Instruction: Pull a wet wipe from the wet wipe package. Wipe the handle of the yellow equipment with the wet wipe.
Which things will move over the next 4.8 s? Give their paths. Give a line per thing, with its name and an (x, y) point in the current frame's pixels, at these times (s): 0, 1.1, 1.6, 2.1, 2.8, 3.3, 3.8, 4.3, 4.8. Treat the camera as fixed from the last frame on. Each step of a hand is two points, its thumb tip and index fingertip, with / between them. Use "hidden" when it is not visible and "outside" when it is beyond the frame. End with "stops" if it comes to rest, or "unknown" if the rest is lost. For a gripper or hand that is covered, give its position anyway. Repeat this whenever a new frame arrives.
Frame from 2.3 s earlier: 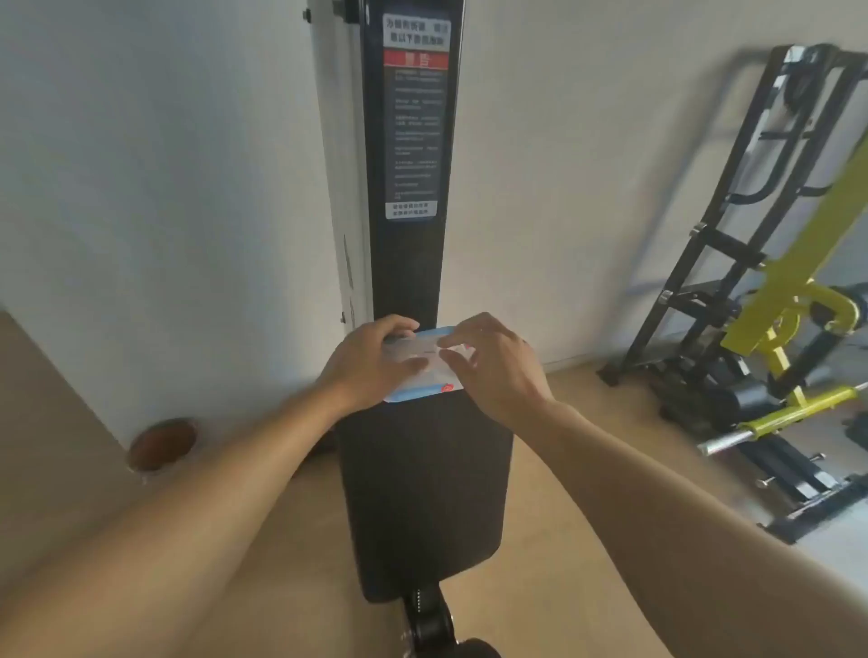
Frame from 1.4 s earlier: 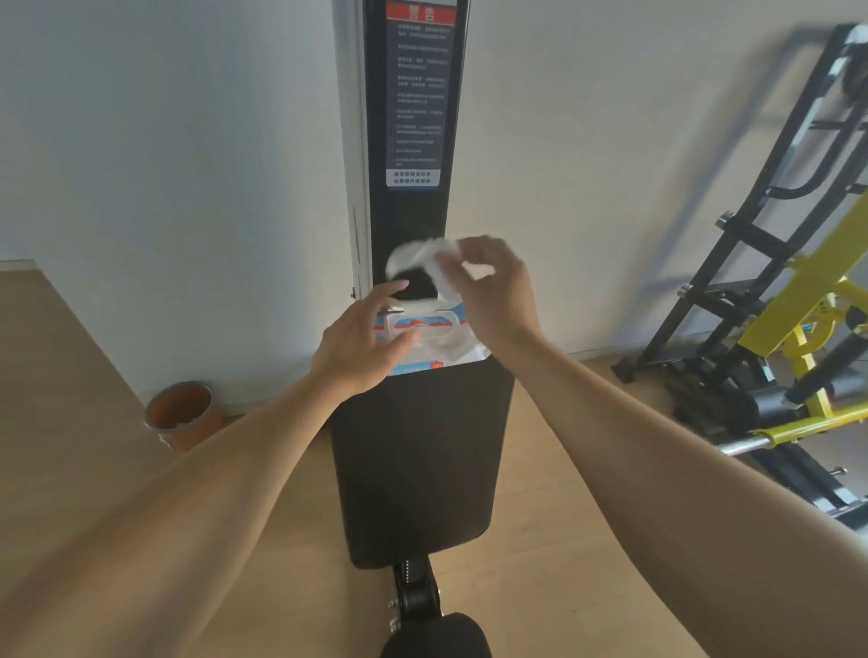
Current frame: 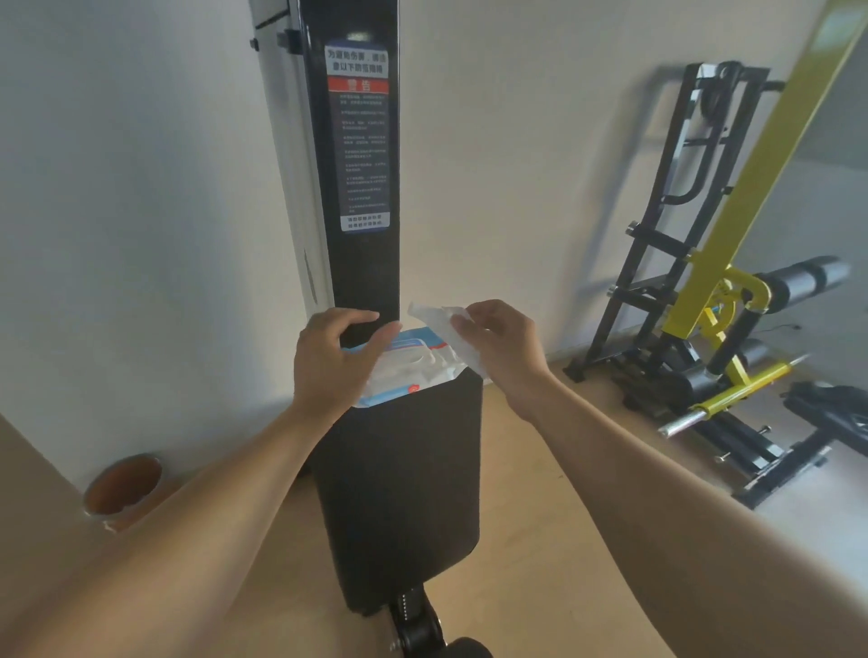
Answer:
white wet wipe: (448, 330) (822, 487) (787, 428) (753, 371) (743, 330) (752, 319) (745, 333) (719, 365) (738, 338)
left hand: (396, 322)/(377, 314) (792, 467)/(765, 453) (784, 396)/(790, 420) (735, 361)/(731, 357) (770, 288)/(764, 278) (766, 290)/(762, 280) (767, 290)/(762, 278) (763, 294)/(762, 278) (762, 296)/(762, 279)
right hand: (458, 313)/(462, 315) (851, 434)/(849, 453) (804, 431)/(789, 415) (763, 367)/(772, 376) (742, 328)/(737, 320) (745, 318)/(747, 314) (736, 324)/(736, 323) (713, 357)/(721, 363) (735, 329)/(741, 332)

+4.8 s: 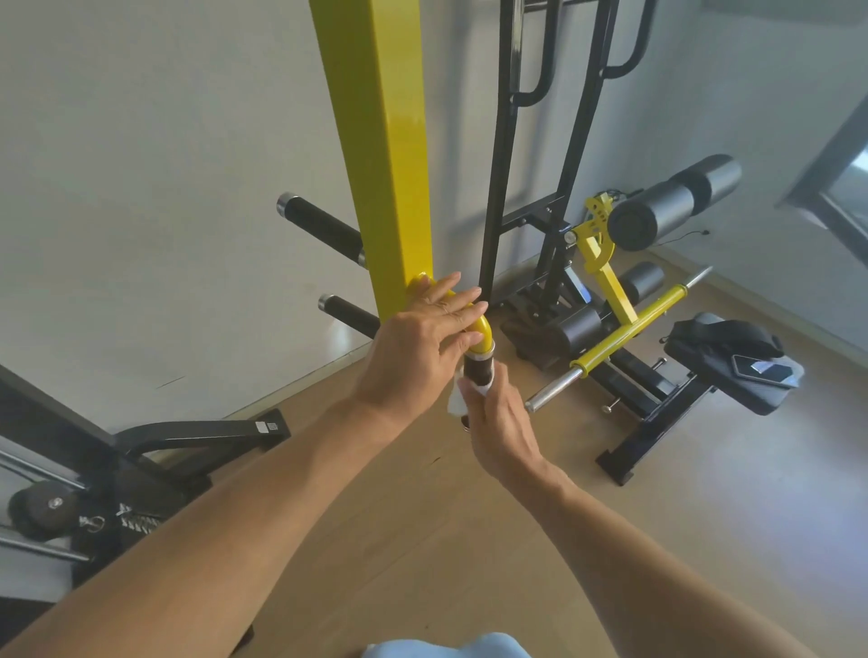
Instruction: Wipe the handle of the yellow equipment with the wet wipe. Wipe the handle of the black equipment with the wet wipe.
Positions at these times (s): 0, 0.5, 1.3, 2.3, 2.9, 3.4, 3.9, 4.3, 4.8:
white wet wipe: (465, 393) (484, 366) (472, 390) (484, 458) (353, 391) (317, 298) (351, 319) (377, 332) (378, 335)
left hand: (474, 333)/(478, 297) (478, 334)/(481, 298) (480, 329)/(482, 292) (484, 328)/(486, 289) (307, 391)/(308, 375) (290, 313)/(294, 306) (324, 299)/(333, 294) (330, 297)/(337, 294) (334, 294)/(340, 293)
right hand: (463, 377)/(473, 380) (463, 362)/(474, 361) (460, 381)/(475, 380) (486, 455)/(496, 462) (348, 388)/(345, 389) (310, 314)/(319, 307) (363, 327)/(377, 318) (399, 361)/(407, 331) (406, 367)/(402, 330)

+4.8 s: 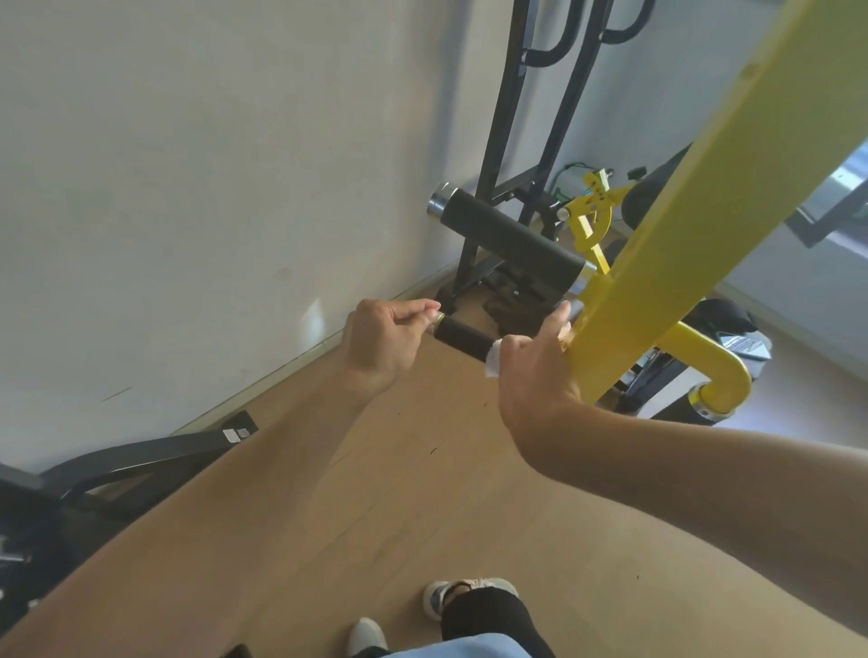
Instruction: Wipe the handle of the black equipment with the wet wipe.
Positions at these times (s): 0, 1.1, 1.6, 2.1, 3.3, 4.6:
white wet wipe: (494, 358) (439, 327) (443, 362) (472, 269) (476, 189) (435, 218)
left hand: (431, 307)/(433, 304) (442, 310)/(441, 306) (431, 287)/(434, 290) (469, 262)/(461, 279) (440, 221)/(408, 184) (427, 179)/(432, 179)
right hand: (544, 399)/(526, 352) (459, 336)/(461, 314) (457, 365)/(449, 352) (510, 252)/(479, 264) (525, 105)/(493, 125) (451, 247)/(437, 215)

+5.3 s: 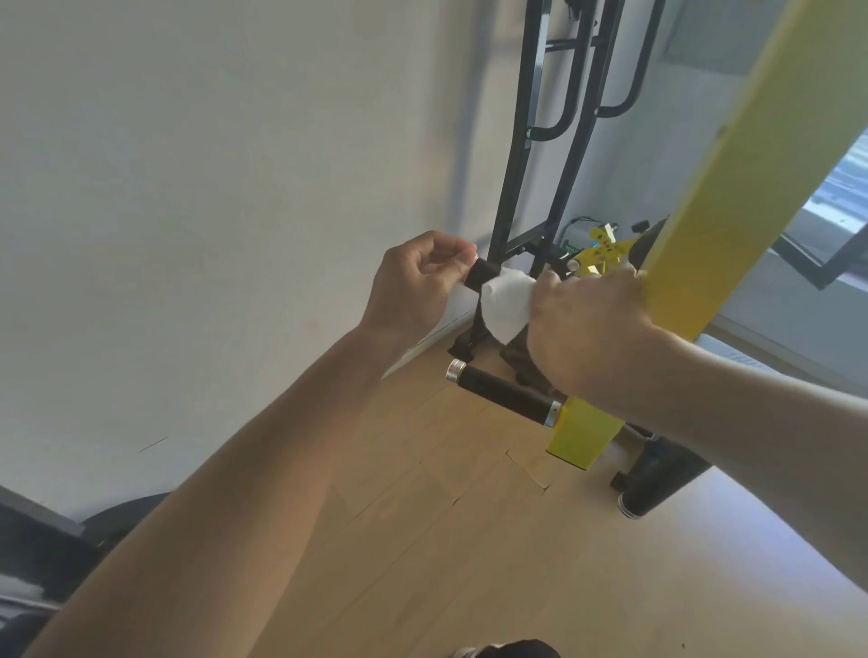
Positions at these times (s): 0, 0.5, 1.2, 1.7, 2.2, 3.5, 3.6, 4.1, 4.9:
white wet wipe: (506, 304) hidden hidden hidden (498, 307) hidden hidden (465, 356) (507, 400)
left hand: (469, 249)/(473, 252) (464, 246)/(467, 250) (471, 249)/(471, 252) (464, 250)/(468, 253) (459, 248)/(463, 254) (469, 251)/(475, 253) (475, 252)/(480, 253) (445, 367)/(443, 360) (457, 359)/(461, 356)
right hand: (542, 318)/(556, 291) (464, 289)/(488, 273) (579, 346)/(564, 298) (551, 325)/(538, 278) (485, 328)/(516, 280) (600, 364)/(580, 309) (584, 353)/(578, 312) (468, 345)/(463, 344) (519, 407)/(532, 389)

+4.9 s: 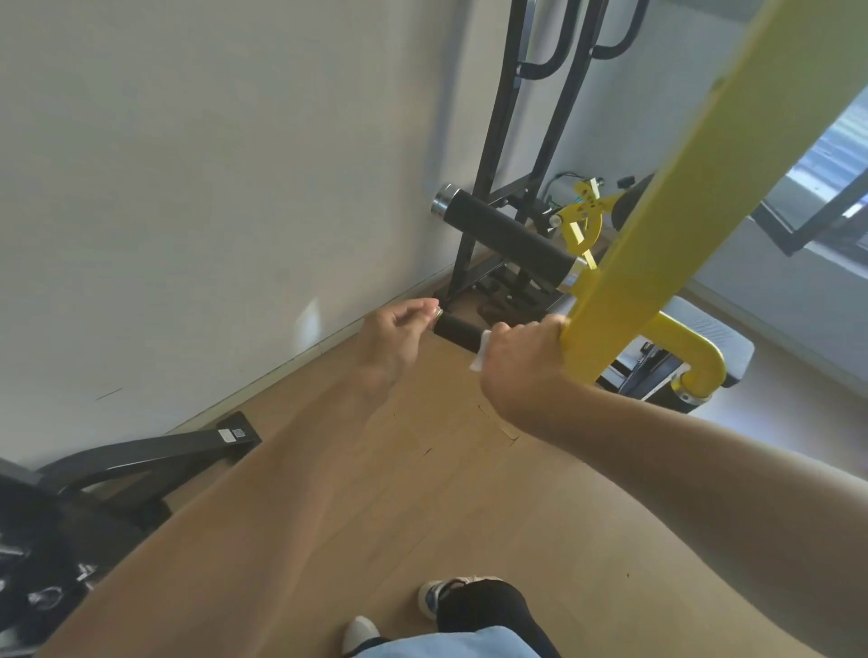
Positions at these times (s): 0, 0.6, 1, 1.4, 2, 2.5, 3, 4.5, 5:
white wet wipe: (481, 350) (461, 337) (481, 365) (499, 365) (454, 379) (457, 204) (477, 210) (481, 235) (505, 225)
left hand: (431, 306)/(435, 304) (440, 305)/(443, 302) (438, 309)/(440, 305) (435, 310)/(436, 304) (425, 309)/(424, 301) (435, 174)/(445, 177) (432, 172)/(442, 174) (438, 187)/(446, 178) (433, 187)/(434, 178)
right hand: (493, 357)/(507, 339) (480, 350)/(488, 330) (502, 369)/(506, 341) (546, 399)/(532, 354) (471, 377)/(465, 357) (437, 226)/(472, 209) (495, 216)/(482, 206) (488, 245)/(515, 217) (535, 261)/(551, 234)

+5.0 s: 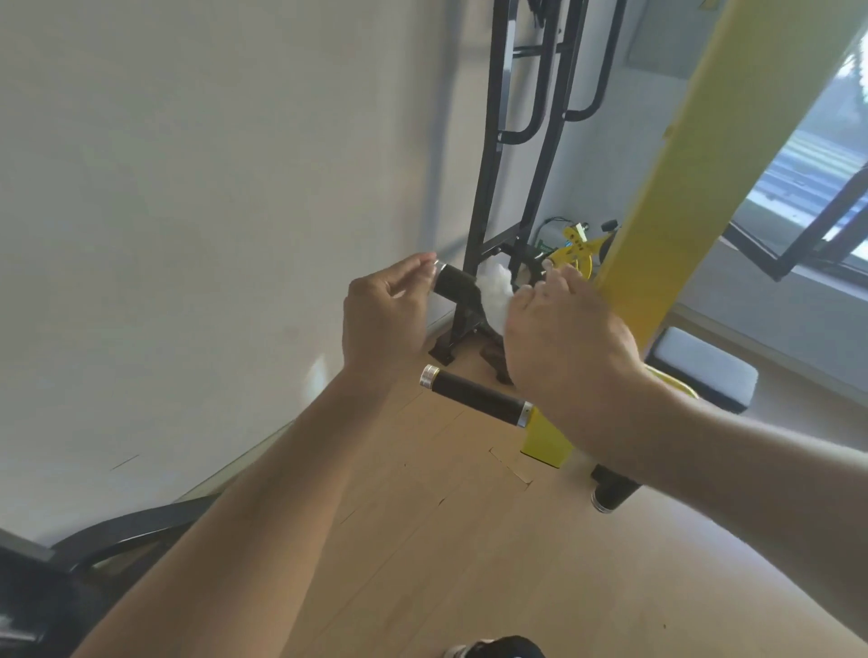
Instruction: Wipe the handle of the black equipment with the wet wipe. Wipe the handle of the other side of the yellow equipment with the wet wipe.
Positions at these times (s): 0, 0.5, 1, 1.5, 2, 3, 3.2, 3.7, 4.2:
white wet wipe: (495, 289) (626, 541) (688, 464) (714, 504) (733, 404) (623, 455) (657, 407) (633, 451) outside
left hand: (430, 261)/(430, 252) (522, 448)/(518, 433) (689, 484)/(675, 473) (730, 512)/(706, 526) (686, 452)/(667, 430) (689, 399)/(663, 349) (691, 404)/(666, 355) (684, 411)/(668, 356) outside
right hand: (524, 320)/(536, 293) (641, 562)/(641, 567) (689, 504)/(671, 457) (720, 502)/(696, 508) (737, 407)/(732, 415) (609, 458)/(619, 462) (633, 423)/(644, 433) (615, 459)/(617, 463) outside

